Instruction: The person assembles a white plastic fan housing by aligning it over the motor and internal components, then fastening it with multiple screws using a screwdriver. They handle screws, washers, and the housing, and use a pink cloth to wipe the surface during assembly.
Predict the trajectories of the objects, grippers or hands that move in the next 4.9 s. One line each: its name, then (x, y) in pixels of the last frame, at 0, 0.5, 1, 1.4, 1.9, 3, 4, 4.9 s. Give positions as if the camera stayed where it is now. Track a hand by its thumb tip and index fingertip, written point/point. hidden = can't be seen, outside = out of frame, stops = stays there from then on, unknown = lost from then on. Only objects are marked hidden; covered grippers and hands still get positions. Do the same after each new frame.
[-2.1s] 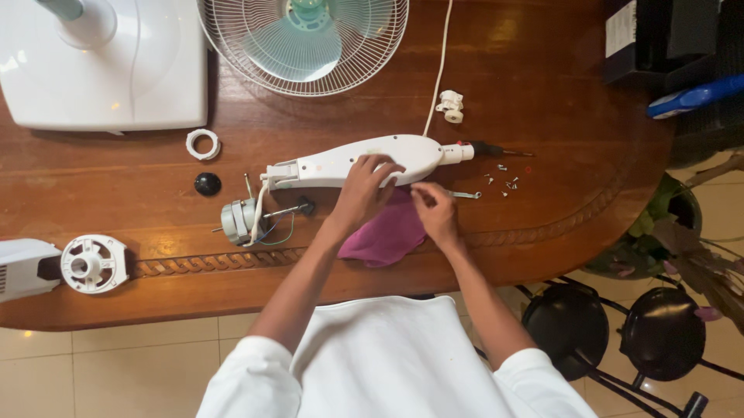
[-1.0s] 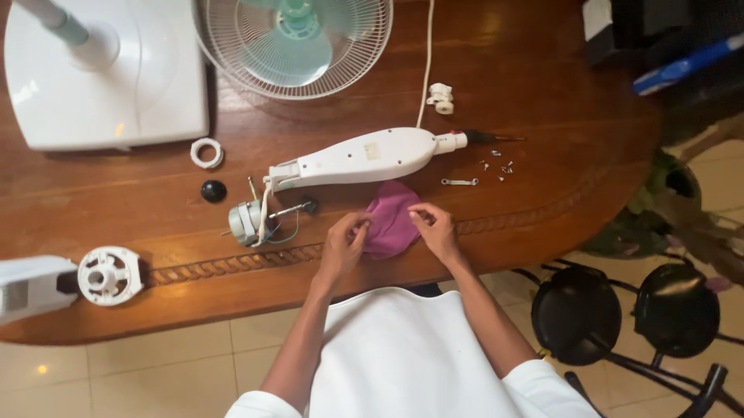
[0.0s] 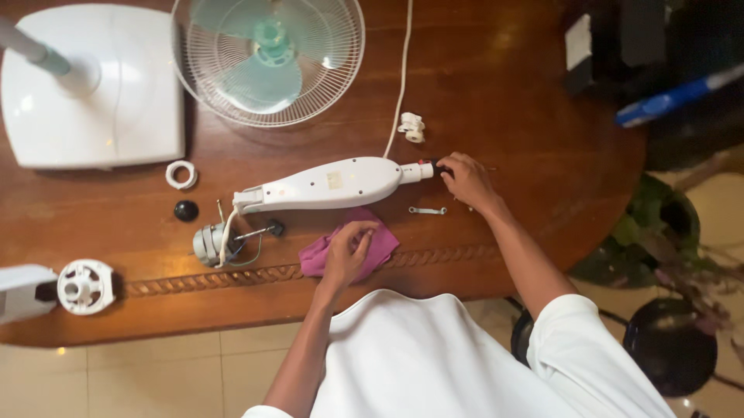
black screwdriver with red cap: (443, 167) (444, 164) (452, 114) (402, 140) (376, 174) (357, 187) stops
left hand: (370, 234)/(376, 226) (369, 243)/(372, 234) (362, 206)/(342, 166) (358, 197)/(344, 151) (343, 184)/(349, 153) (351, 186)/(349, 150) (361, 192)/(347, 149) (358, 193)/(349, 148)
right hand: (443, 175)/(441, 166) (435, 171)/(421, 157) (448, 125)/(447, 90) (410, 141)/(417, 119) (381, 180)/(384, 160) (358, 198)/(359, 178) (356, 209)/(376, 187) (351, 205)/(372, 179)

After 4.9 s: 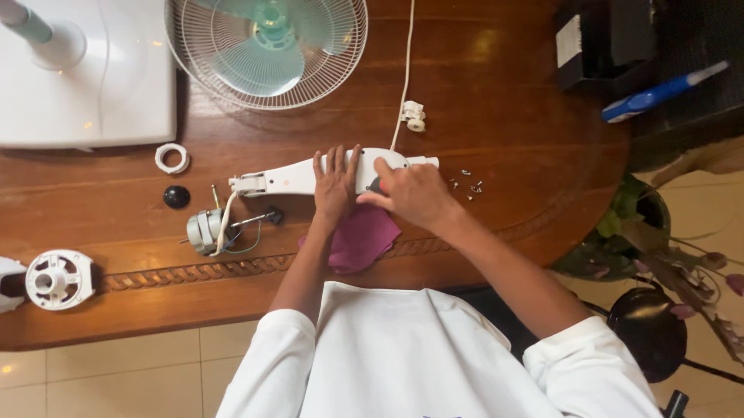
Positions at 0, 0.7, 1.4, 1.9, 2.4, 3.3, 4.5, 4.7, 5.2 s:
black screwdriver with red cap: (377, 186) (382, 190) (382, 190) (374, 200) (377, 193) (385, 188) (454, 222) stops
left hand: (363, 190)/(356, 144) (361, 185)/(355, 145) (361, 188)/(355, 143) (356, 177)/(354, 143) (358, 187)/(354, 144) (361, 186)/(355, 143) (367, 196)/(356, 141) stops
right hand: (365, 203)/(387, 177) (364, 206)/(365, 180) (363, 195)/(385, 182) (354, 207)/(374, 191) (357, 199)/(378, 189) (358, 193)/(389, 182) (469, 209)/(482, 205) (473, 197)/(478, 194) (478, 190)/(481, 189)

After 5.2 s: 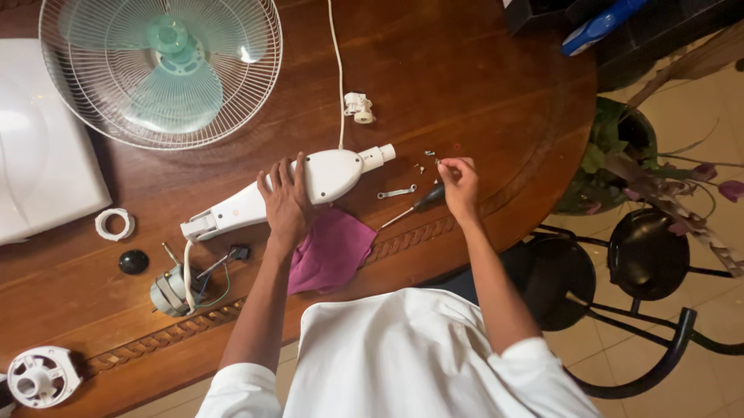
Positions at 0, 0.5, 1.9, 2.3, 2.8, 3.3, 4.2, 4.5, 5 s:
black screwdriver with red cap: (425, 202) (425, 202) (425, 202) (422, 197) (332, 182) (317, 184) (304, 197) (292, 198) (307, 186)
small silver screw: (438, 163) (461, 189) hidden hidden hidden hidden hidden hidden hidden
left hand: (329, 206)/(299, 153) (332, 202)/(301, 151) (329, 204)/(299, 152) (325, 207)/(295, 155) (322, 206)/(294, 157) (322, 207)/(294, 157) (315, 194)/(291, 156) (316, 198)/(290, 155) (321, 201)/(294, 158)
right hand: (439, 166)/(441, 163) (462, 196)/(460, 189) (453, 181)/(465, 196) (448, 179)/(450, 177) (356, 177)/(359, 141) (335, 181)/(335, 146) (304, 204)/(321, 187) (310, 204)/(297, 185) (310, 192)/(319, 163)

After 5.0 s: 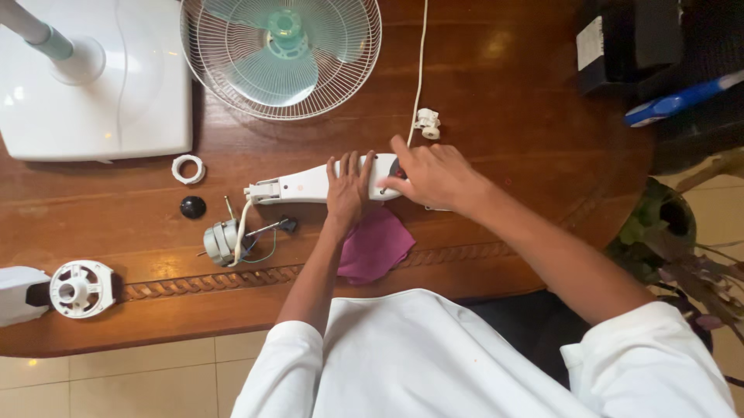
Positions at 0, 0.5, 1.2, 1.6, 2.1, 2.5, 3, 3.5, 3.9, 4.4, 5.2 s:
right hand: (387, 181)/(403, 158) (384, 174)/(404, 158) (397, 192)/(385, 173) (394, 190)/(385, 180) (389, 194)/(380, 157) (391, 197)/(387, 153) (390, 170)/(413, 153) (387, 181)/(396, 162) (391, 186)/(394, 167) (387, 188)/(377, 176) (397, 186)/(391, 173)

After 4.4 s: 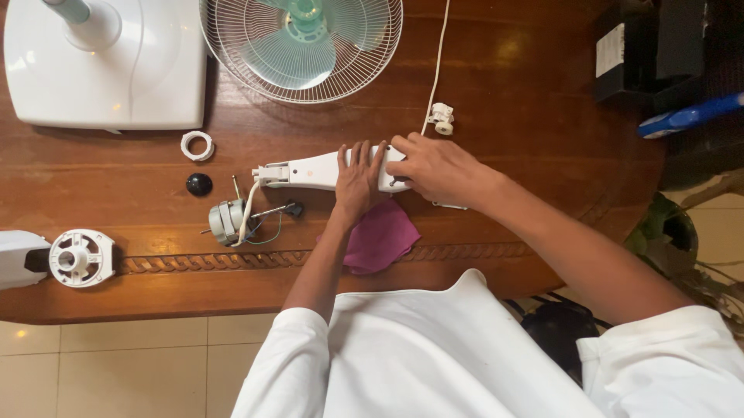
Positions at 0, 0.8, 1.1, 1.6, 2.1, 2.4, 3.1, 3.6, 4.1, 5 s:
black screwdriver with red cap: (401, 175) (406, 173) (410, 173) (450, 179) (486, 182) (518, 201) (561, 288) (542, 304) (537, 300) (423, 228)
small silver screw: hidden hidden hidden (408, 204) (407, 196) (433, 212) (487, 226) hidden hidden hidden
small silver screw: hidden hidden hidden hidden hidden hidden hidden hidden (515, 201) (385, 191)
left hand: (390, 196)/(383, 141) (388, 194)/(382, 141) (388, 193)/(382, 141) (391, 198)/(381, 138) (408, 206)/(410, 194) (435, 219)/(428, 216) (484, 232)/(483, 229) (498, 209)/(502, 204) (510, 212)/(518, 209) (387, 198)/(386, 195)
right hand: (403, 182)/(394, 170) (412, 181)/(407, 168) (398, 169)/(420, 157) (464, 178)/(462, 154) (528, 172)/(527, 154) (570, 189)/(557, 185) (595, 288)/(585, 280) (562, 308)/(554, 300) (557, 303)/(549, 296) (421, 206)/(452, 185)

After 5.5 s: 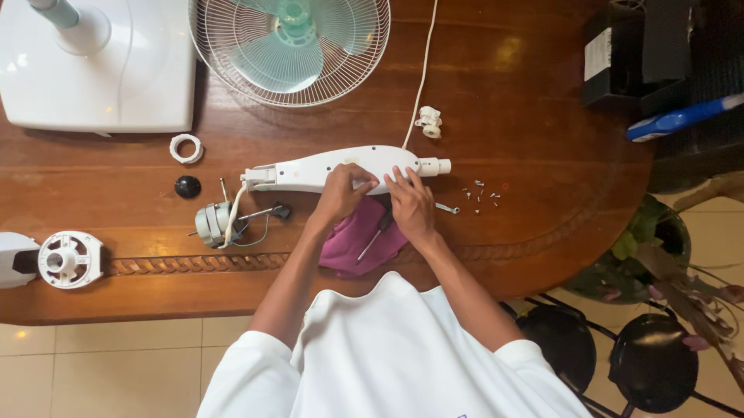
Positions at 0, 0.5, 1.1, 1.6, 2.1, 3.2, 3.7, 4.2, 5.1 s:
black screwdriver with red cap: (384, 224) (384, 224) (384, 224) (384, 224) (381, 211) (350, 130) (369, 143) (373, 138) (365, 145)
left hand: (376, 183)/(374, 179) (377, 179)/(374, 178) (374, 193)/(376, 179) (380, 212)/(379, 201) (371, 218)/(373, 216) (366, 168)/(360, 141) (377, 177)/(374, 150) (377, 176)/(374, 132) (380, 169)/(387, 136)

